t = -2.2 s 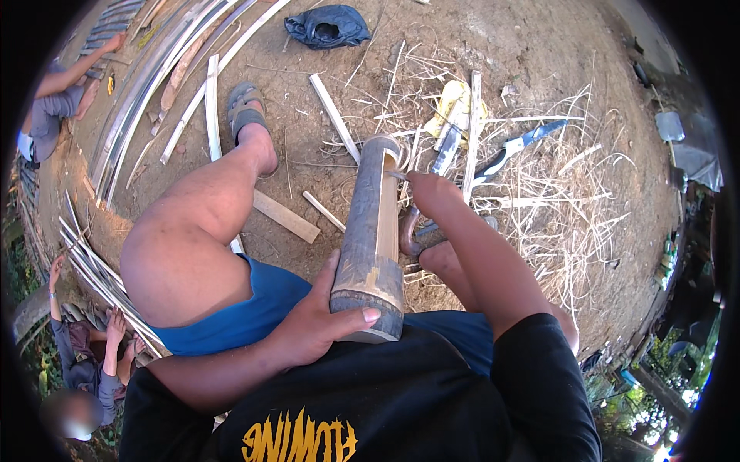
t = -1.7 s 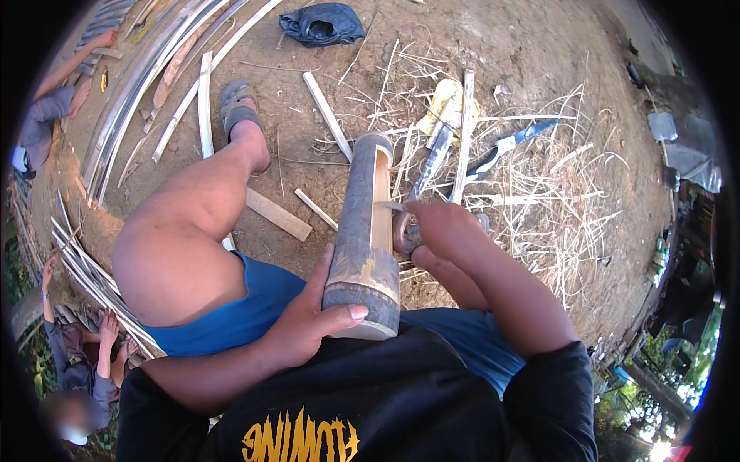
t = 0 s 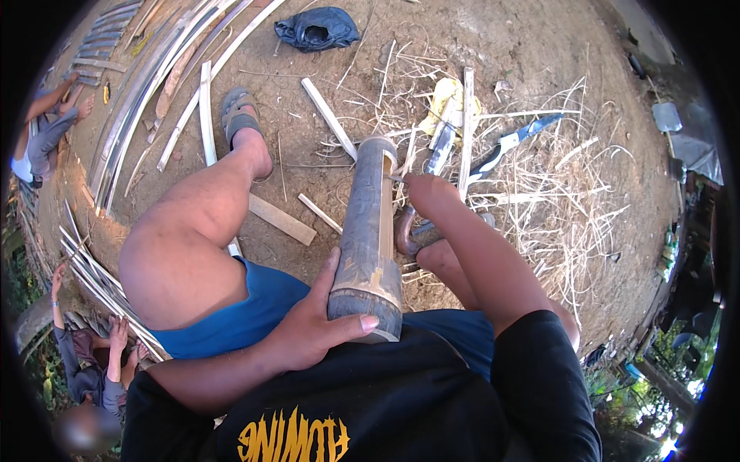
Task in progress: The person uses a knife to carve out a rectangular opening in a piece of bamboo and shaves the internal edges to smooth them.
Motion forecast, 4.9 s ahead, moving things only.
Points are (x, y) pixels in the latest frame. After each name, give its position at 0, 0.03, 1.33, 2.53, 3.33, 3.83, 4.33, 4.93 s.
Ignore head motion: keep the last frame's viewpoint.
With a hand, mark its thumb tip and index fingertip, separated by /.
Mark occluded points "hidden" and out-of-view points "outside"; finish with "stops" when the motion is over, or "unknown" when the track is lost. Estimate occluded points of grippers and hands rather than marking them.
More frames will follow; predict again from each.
gray bamboo tube with rectangular opening: (370, 237) (370, 237) (300, 207) (307, 208) (292, 190) (291, 186) (289, 185) (282, 186)
small carving knife: (401, 179) (401, 179) (414, 190) (347, 191) (393, 184) stops
right hand: (417, 191)/(411, 185) (417, 189)/(411, 183) (407, 200)/(411, 187) (332, 202)/(336, 200) (404, 199)/(403, 190) (409, 197)/(398, 189) (411, 201)/(401, 192) (409, 203)/(401, 198)

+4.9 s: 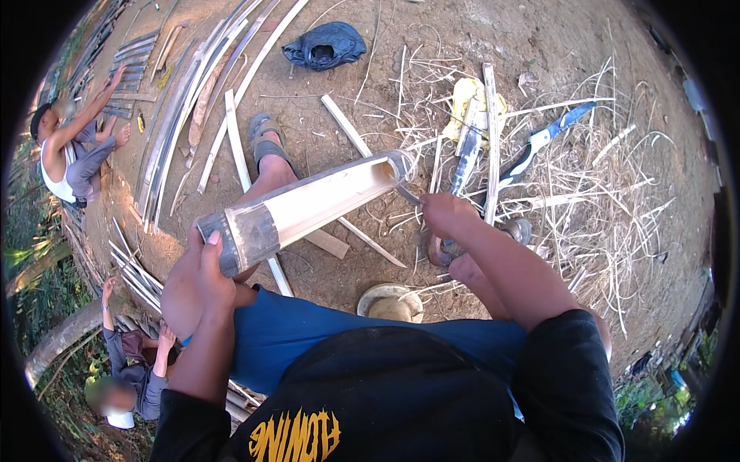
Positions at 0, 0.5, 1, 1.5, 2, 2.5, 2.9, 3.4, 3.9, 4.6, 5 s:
gray bamboo tube with rectangular opening: (304, 208) (300, 201) (306, 204) (317, 223) (333, 245) (336, 239) (336, 236) (340, 222) (345, 217) (354, 218) (354, 233)
small carving knife: (415, 200) (412, 197) (436, 198) (428, 204) (429, 208) (431, 207) (428, 209) (425, 211) (421, 212) (415, 215) (428, 225)
left hand: (233, 246)/(212, 222) (198, 225)/(216, 220) (213, 225)/(225, 216) (266, 245)/(234, 207) (321, 292)/(270, 232) (324, 296)/(278, 228) (326, 302)/(279, 228) (319, 298)/(276, 220) (310, 298)/(267, 224) (319, 278)/(274, 195) (326, 275)/(279, 207)
right hand: (434, 215)/(428, 210) (423, 205)/(420, 205) (441, 208)/(442, 203) (443, 217)/(435, 202) (449, 220)/(440, 210) (445, 213)/(435, 205) (445, 215)/(433, 207) (444, 219)/(430, 210) (437, 222)/(428, 214) (428, 237)/(423, 218) (439, 243)/(441, 230)

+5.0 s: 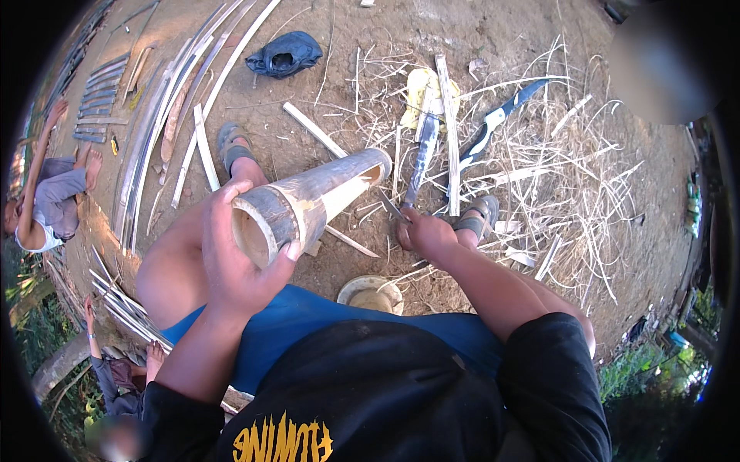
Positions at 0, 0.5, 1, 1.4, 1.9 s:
gray bamboo tube with rectangular opening: (314, 199) (313, 211) (300, 206) (300, 199) (312, 208)
small carving knife: (395, 211) (392, 196) (383, 191) (386, 208) (388, 190)
left hand: (293, 243)/(244, 180) (293, 267)/(251, 203) (272, 275)/(235, 208) (273, 264)/(232, 193) (288, 261)/(247, 193)
right hand: (408, 227)/(409, 215) (409, 203)/(404, 197) (398, 187)/(405, 194) (402, 202)/(402, 206) (407, 204)/(405, 201)

